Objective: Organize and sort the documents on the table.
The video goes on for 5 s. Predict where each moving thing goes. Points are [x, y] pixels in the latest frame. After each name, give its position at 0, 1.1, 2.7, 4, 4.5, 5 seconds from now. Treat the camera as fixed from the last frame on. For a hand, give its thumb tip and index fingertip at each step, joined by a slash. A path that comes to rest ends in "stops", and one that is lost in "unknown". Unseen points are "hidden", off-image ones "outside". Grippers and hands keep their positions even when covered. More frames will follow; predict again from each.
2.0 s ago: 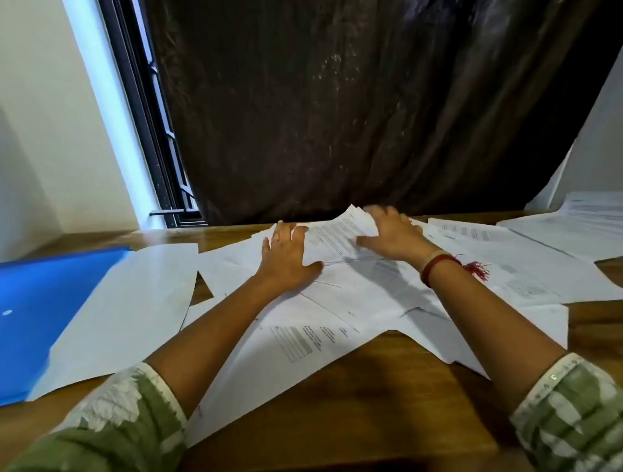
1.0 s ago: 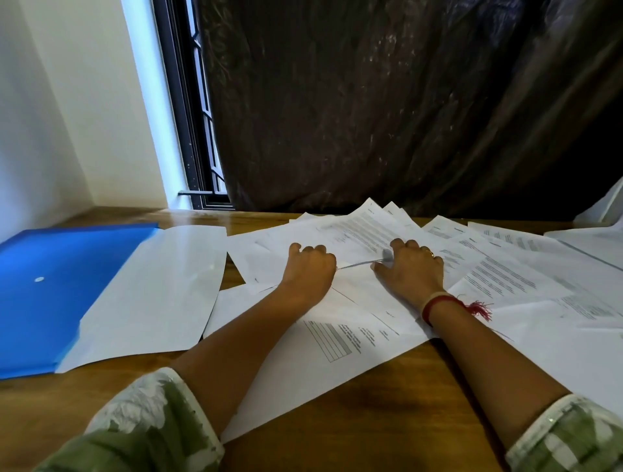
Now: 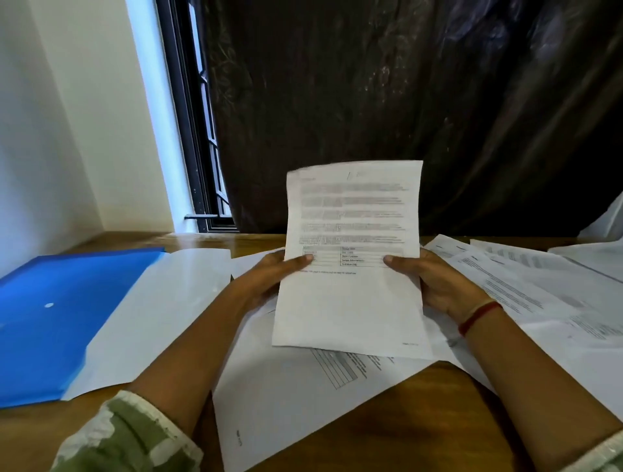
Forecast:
stack of printed papers: [350, 258] [306, 274] [301, 283] [311, 280] [313, 290] [316, 302]
printed sheet: hidden [384, 259] [310, 278] hidden hidden hidden
printed sheet: hidden hidden [400, 257] [405, 256] [416, 248] [389, 214]
left hand: [314, 258]/[313, 253] [267, 267]/[271, 258] [275, 256]/[279, 255] [276, 288]/[283, 263] unknown
right hand: [383, 263]/[374, 245] [360, 289]/[368, 286] [343, 307]/[331, 291] [421, 259]/[426, 248] [439, 249]/[448, 245] [437, 235]/[432, 227]

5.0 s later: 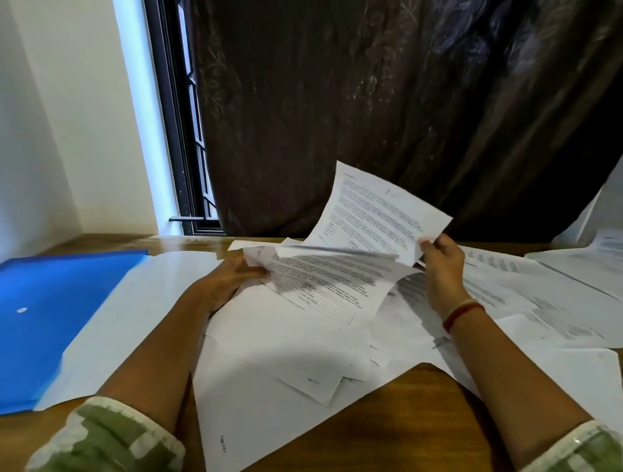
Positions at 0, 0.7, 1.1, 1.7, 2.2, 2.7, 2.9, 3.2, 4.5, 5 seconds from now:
stack of printed papers: [302, 307] [302, 283] [290, 276] [288, 283] [294, 282] [291, 289] [289, 286] [287, 281] hidden [301, 304]
printed sheet: hidden hidden [408, 278] [404, 276] [394, 274] [395, 274] [391, 271] [396, 261] [383, 167] [437, 188]
printed sheet with blank back: hidden hidden [372, 301] [372, 301] [372, 301] [372, 301] [372, 301] [363, 275] [299, 241] [350, 220]
left hand: [277, 273]/[279, 256] [266, 269]/[267, 255] [251, 268]/[248, 261] [255, 271]/[254, 260] [261, 276]/[257, 260] [260, 266]/[245, 242] [255, 263]/[247, 246] [258, 262]/[241, 231] unknown
right hand: [420, 240]/[416, 232] [386, 232]/[375, 247] [383, 296]/[421, 282] [393, 291]/[421, 251] [377, 286]/[409, 259] [369, 286]/[403, 278] [363, 291]/[395, 264] [379, 274]/[411, 241] [411, 197]/[438, 180] [442, 222]/[468, 210]

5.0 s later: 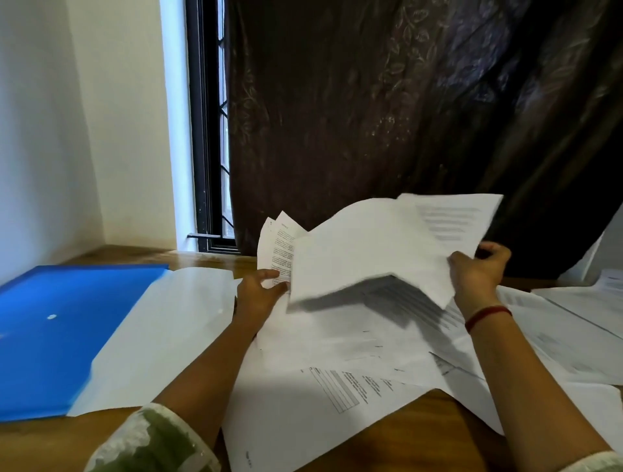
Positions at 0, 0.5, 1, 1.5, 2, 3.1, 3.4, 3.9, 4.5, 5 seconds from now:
stack of printed papers: [316, 326] [298, 271] [294, 263] [298, 300] [312, 302] [313, 302] [312, 303] [317, 302] [309, 318] [320, 306]
printed sheet: [453, 224] [409, 292] [412, 306] [412, 306] [412, 306] [412, 306] [412, 306] [428, 310] [320, 304] hidden
printed sheet with blank back: [370, 248] [351, 312] [332, 302] [370, 255] [379, 265] [319, 301] hidden hidden hidden hidden
left hand: [289, 284]/[276, 273] [289, 283]/[273, 268] [290, 280]/[274, 269] [287, 283]/[286, 267] [286, 285]/[283, 273] [276, 285]/[273, 270] [273, 289]/[273, 274] [269, 286]/[271, 276] [273, 284]/[274, 279] [281, 288]/[280, 275]
right hand: [454, 254]/[479, 245] [429, 305]/[448, 286] [303, 327]/[298, 316] [408, 199]/[402, 200] [427, 271]/[456, 270] [365, 366]/[398, 295] [379, 359]/[398, 323] [459, 304]/[461, 292] [348, 340]/[328, 321] [377, 295]/[385, 279]

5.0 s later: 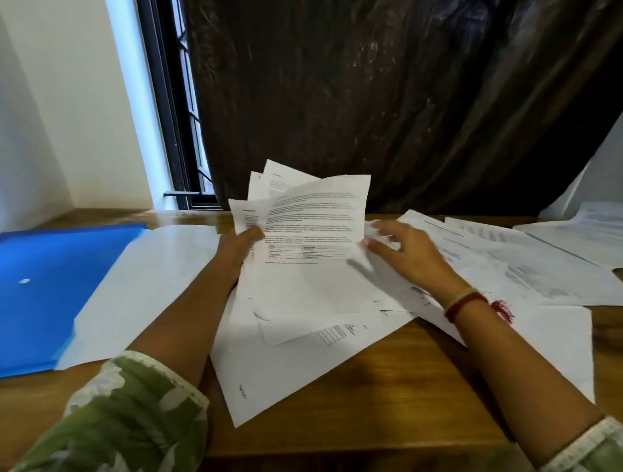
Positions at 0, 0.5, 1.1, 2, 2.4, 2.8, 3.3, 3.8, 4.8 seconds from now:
stack of printed papers: [307, 253] [300, 260] [307, 262] [308, 249] [301, 228] [303, 239] [300, 247] [292, 239] [292, 242]
printed sheet: [414, 243] [394, 249] [391, 245] [381, 225] [384, 202] [386, 181] hidden hidden hidden
printed sheet: hidden hidden [437, 233] [437, 233] [437, 233] [437, 233] [437, 233] [418, 243] [381, 245]
left hand: [265, 238]/[263, 226] [262, 239]/[261, 228] [270, 245]/[267, 230] [263, 236]/[262, 223] [258, 221]/[249, 213] [258, 222]/[262, 207] [259, 229]/[269, 214] [248, 229]/[258, 215] [252, 227]/[261, 215]
right hand: [362, 236]/[370, 221] [401, 261]/[410, 261] [410, 251]/[437, 241] [380, 218]/[385, 210] [382, 231]/[376, 215] [356, 220]/[353, 218] [381, 220]/[381, 241] [395, 264]/[430, 254] [364, 218]/[355, 213]

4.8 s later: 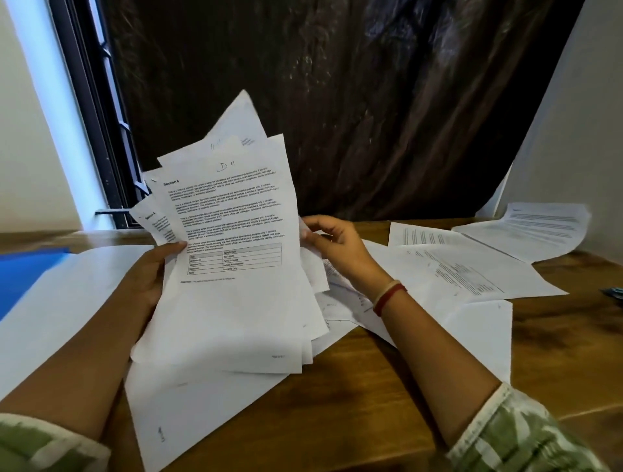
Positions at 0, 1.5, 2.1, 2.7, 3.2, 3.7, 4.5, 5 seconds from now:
stack of printed papers: [234, 258] hidden hidden [265, 300] [270, 217] [289, 182] [357, 228] [325, 260]
printed sheet: hidden [260, 241] hidden hidden hidden hidden [232, 250] [248, 201]
right hand: [301, 230]/[292, 225] [206, 281]/[192, 260] [327, 196]/[266, 209] [312, 257]/[307, 264] [309, 236]/[301, 232] [311, 209]/[320, 192] [373, 252]/[372, 247] [348, 270]/[343, 261]

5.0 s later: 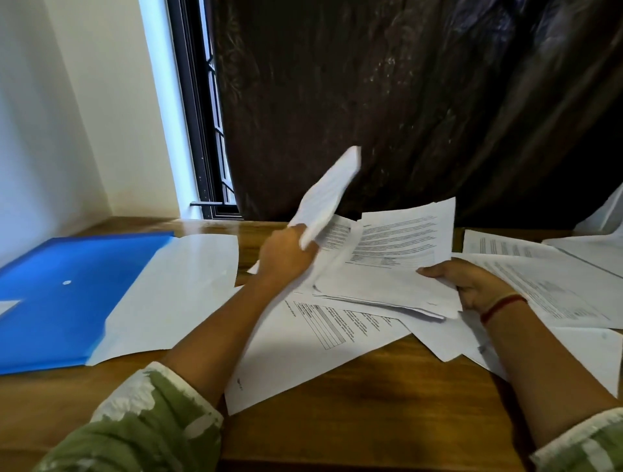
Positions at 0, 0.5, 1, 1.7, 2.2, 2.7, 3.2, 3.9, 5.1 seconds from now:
stack of printed papers: [394, 263] [411, 279] [429, 285] [421, 285] [390, 281] [400, 281] [408, 278] [403, 266] [405, 260]
printed sheet: [326, 200] [392, 265] hidden hidden hidden hidden hidden hidden hidden
printed sheet: [334, 236] [334, 236] [323, 245] [304, 230] [344, 193] [393, 269] hidden hidden hidden
printed sheet: hidden hidden hidden hidden hidden [300, 260] [322, 253] [299, 154] hidden
left hand: [312, 240]/[306, 236] [389, 252]/[367, 262] [299, 256]/[276, 250] [266, 208]/[262, 203] [304, 238]/[288, 235] [358, 268]/[325, 224] [309, 263]/[284, 251] [265, 206]/[262, 205] [273, 408]/[331, 328]
right hand: [418, 275]/[413, 265] [407, 269]/[410, 264] [453, 280]/[459, 261] [444, 283]/[444, 262] [416, 283]/[413, 269] [431, 243]/[425, 257] [442, 282]/[444, 267] [433, 280]/[433, 261] [439, 275]/[439, 278]

